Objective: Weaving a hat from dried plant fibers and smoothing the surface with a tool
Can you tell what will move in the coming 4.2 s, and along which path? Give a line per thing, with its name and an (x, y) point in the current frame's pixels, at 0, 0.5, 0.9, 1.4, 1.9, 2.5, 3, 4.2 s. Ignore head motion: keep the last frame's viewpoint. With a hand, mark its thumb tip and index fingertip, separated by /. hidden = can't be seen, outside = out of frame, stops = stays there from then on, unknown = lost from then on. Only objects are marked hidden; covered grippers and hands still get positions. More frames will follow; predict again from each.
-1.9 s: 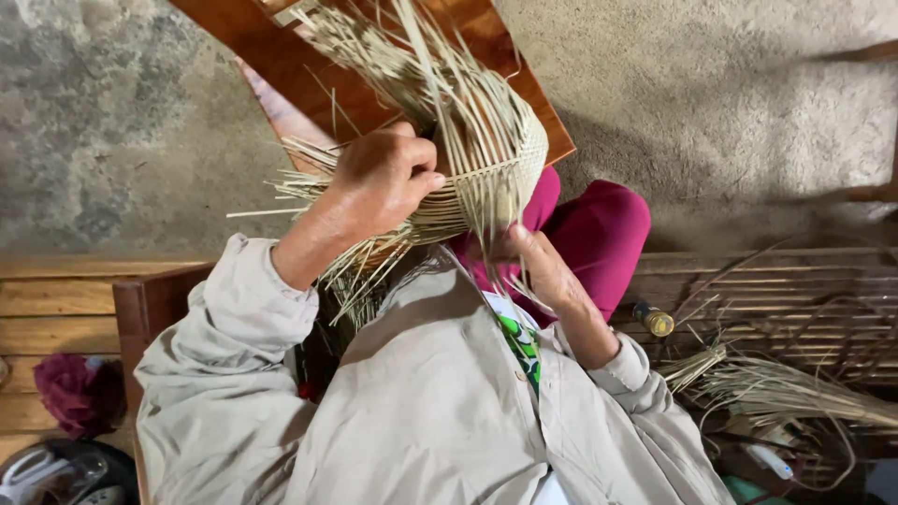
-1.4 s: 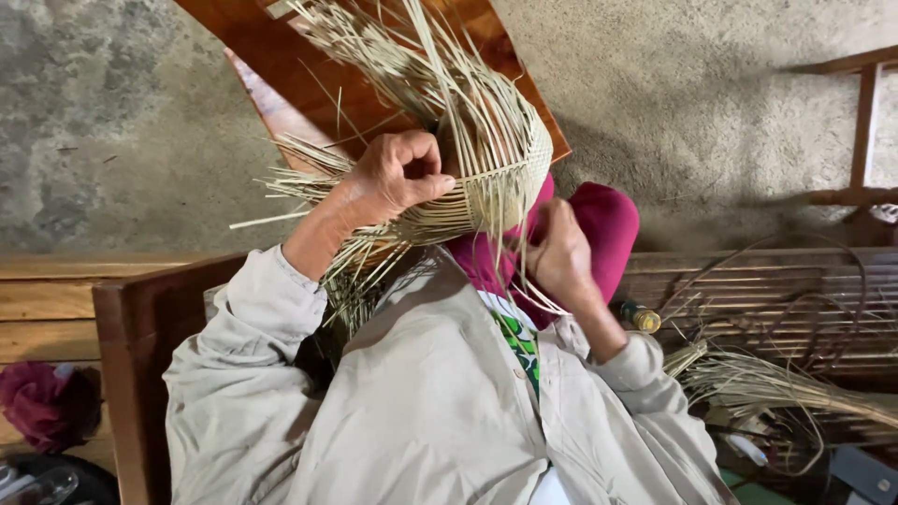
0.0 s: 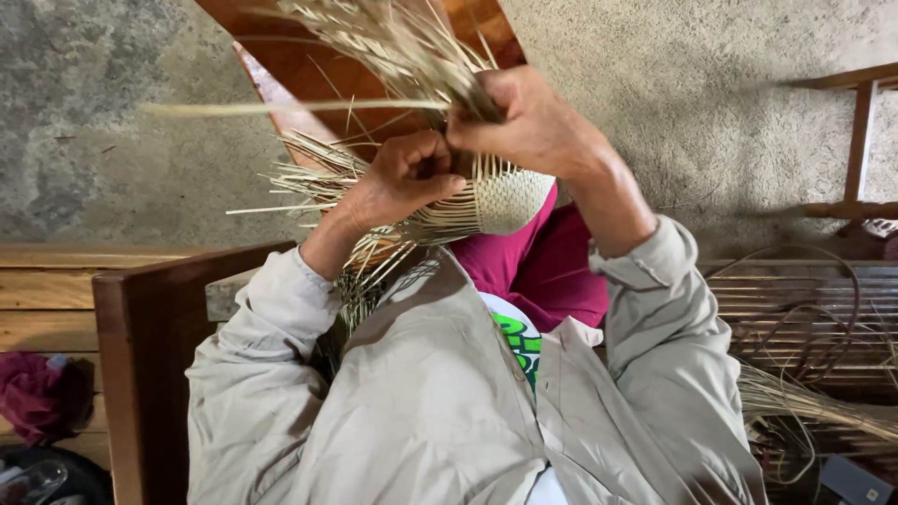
left hand: (462, 182)/(437, 178) (462, 182)/(433, 176) (431, 143)/(474, 162) (479, 185)/(450, 175) (462, 189)/(453, 177) (495, 185)/(463, 168) (495, 176)/(467, 178) (510, 173)/(481, 165)
right hand: (453, 134)/(465, 142) (452, 115)/(480, 118) (463, 166)/(469, 165) (488, 202)/(486, 208) (498, 188)/(504, 182) (503, 196)/(493, 177) (513, 200)/(509, 192) (508, 199)/(517, 191)

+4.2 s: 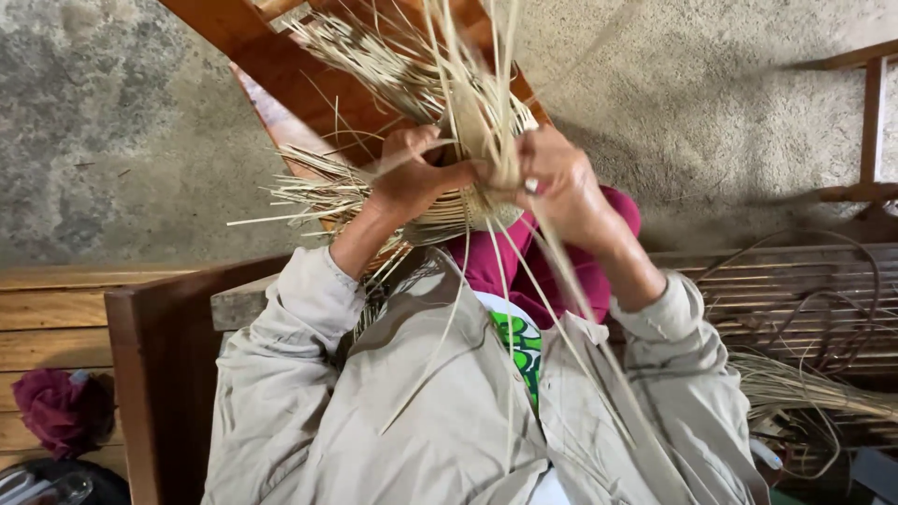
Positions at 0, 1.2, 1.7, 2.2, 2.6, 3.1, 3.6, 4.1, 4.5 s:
left hand: (488, 165)/(460, 160) (504, 165)/(457, 106) (491, 169)/(469, 111) (484, 171)/(465, 80) (500, 161)/(477, 111) (499, 158)/(477, 84) (493, 155)/(486, 92) (501, 165)/(487, 99) (494, 160)/(491, 103)
right hand: (491, 192)/(499, 184) (509, 149)/(499, 136) (521, 172)/(522, 147) (509, 175)/(511, 146) (486, 131)/(471, 97) (518, 181)/(512, 174) (517, 152)/(520, 140) (540, 143)/(528, 127) (507, 134)/(517, 142)

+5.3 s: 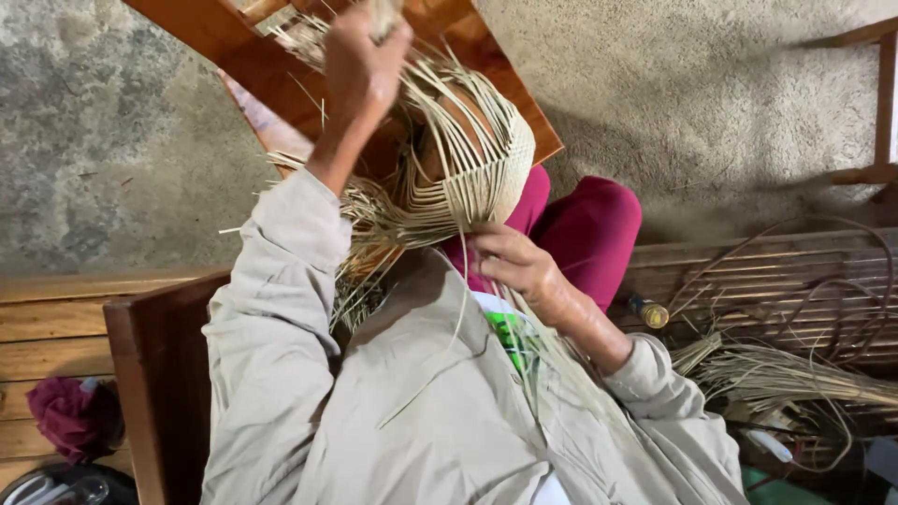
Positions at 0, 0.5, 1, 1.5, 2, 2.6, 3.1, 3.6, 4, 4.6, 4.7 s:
left hand: (399, 27)/(392, 26) (469, 224)/(458, 172) (466, 226)/(463, 179) (462, 219)/(463, 176) (462, 217)/(466, 173) (517, 161)/(498, 163) (516, 133)/(501, 143) (293, 164)/(285, 167) (145, 178)/(140, 157) (442, 180)/(421, 176) (437, 183)/(421, 182)
right hand: (480, 281)/(475, 265) (508, 187)/(515, 155) (511, 168)/(510, 155) (516, 156)/(510, 145) (509, 148)/(514, 143) (537, 169)/(551, 110) (501, 186)/(531, 131) (500, 188)/(503, 155) stops

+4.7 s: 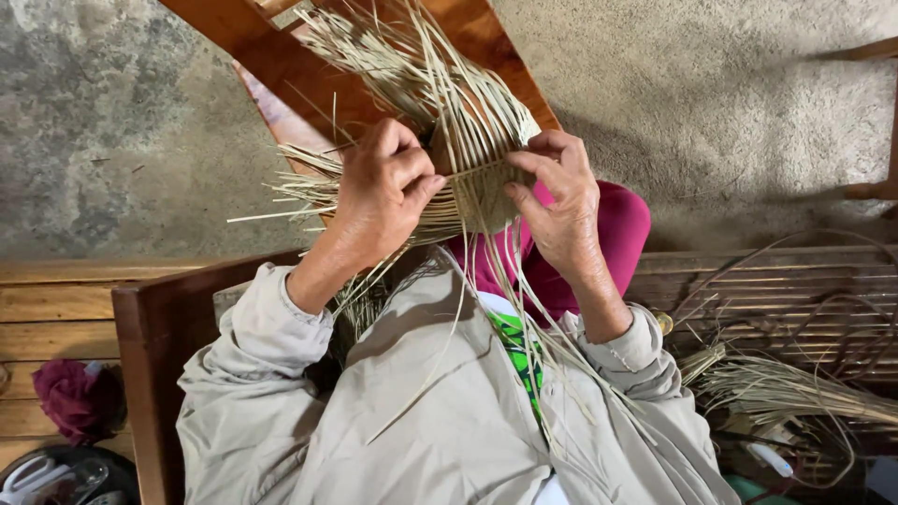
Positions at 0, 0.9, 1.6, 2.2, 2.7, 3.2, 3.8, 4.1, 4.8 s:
partly woven straw hat: (474, 164) (477, 162) (471, 162) (471, 169) (466, 173) stops
left hand: (443, 179)/(427, 178) (437, 177)/(421, 174) (435, 173)/(435, 175) (455, 181)/(421, 175) (455, 176)/(415, 176) (457, 178)/(429, 175) (475, 183)/(439, 178) (467, 176)/(445, 169) (489, 175)/(444, 178)
right hand: (503, 182)/(510, 155) (512, 228)/(565, 158) (459, 222)/(446, 195) (429, 87)/(453, 49) (448, 168)/(438, 149) (457, 177)/(455, 141) (456, 179)/(458, 167) (469, 148)/(468, 143) (472, 157)/(481, 158)

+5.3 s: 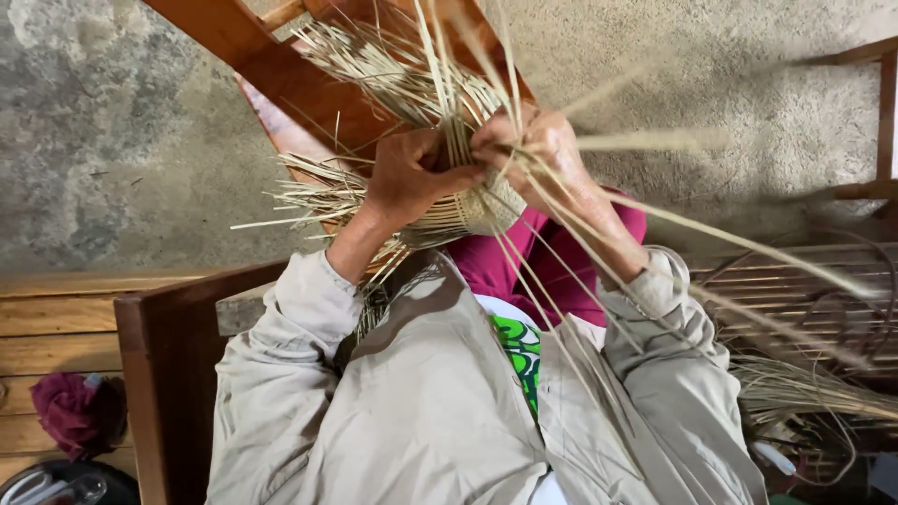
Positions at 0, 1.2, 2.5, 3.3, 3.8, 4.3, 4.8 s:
left hand: (490, 175)/(448, 175) (487, 172)/(464, 83) (491, 161)/(476, 102) (511, 169)/(488, 114) (503, 158)/(489, 103) (486, 149)/(482, 115) (513, 132)/(485, 121)
right hand: (480, 143)/(487, 138) (517, 168)/(542, 144) (494, 161)/(495, 157) (502, 161)/(503, 157) (525, 149)/(525, 139) (513, 135)/(526, 145) (527, 124)/(515, 133)

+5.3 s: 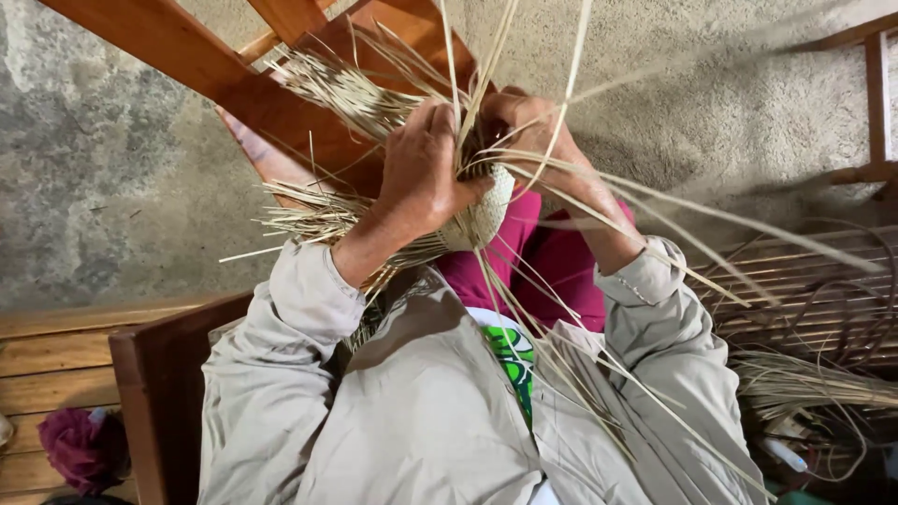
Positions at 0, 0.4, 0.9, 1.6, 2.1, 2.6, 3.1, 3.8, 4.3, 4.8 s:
left hand: (493, 181)/(454, 129) (487, 187)/(457, 124) (493, 172)/(453, 138) (418, 76)/(409, 82) (377, 116)/(377, 108) (398, 118)/(407, 131) (472, 208)/(484, 182) (481, 212)/(482, 197) (477, 208)/(483, 192) (493, 170)/(474, 167)
right hand: (475, 126)/(471, 128) (457, 184)/(465, 196) (511, 176)/(509, 175) (477, 284)/(465, 292) (539, 173)/(516, 158) (528, 170)/(507, 139) (478, 217)/(477, 209) (491, 155)/(489, 160) (490, 161)/(495, 158) (504, 194)/(522, 136)

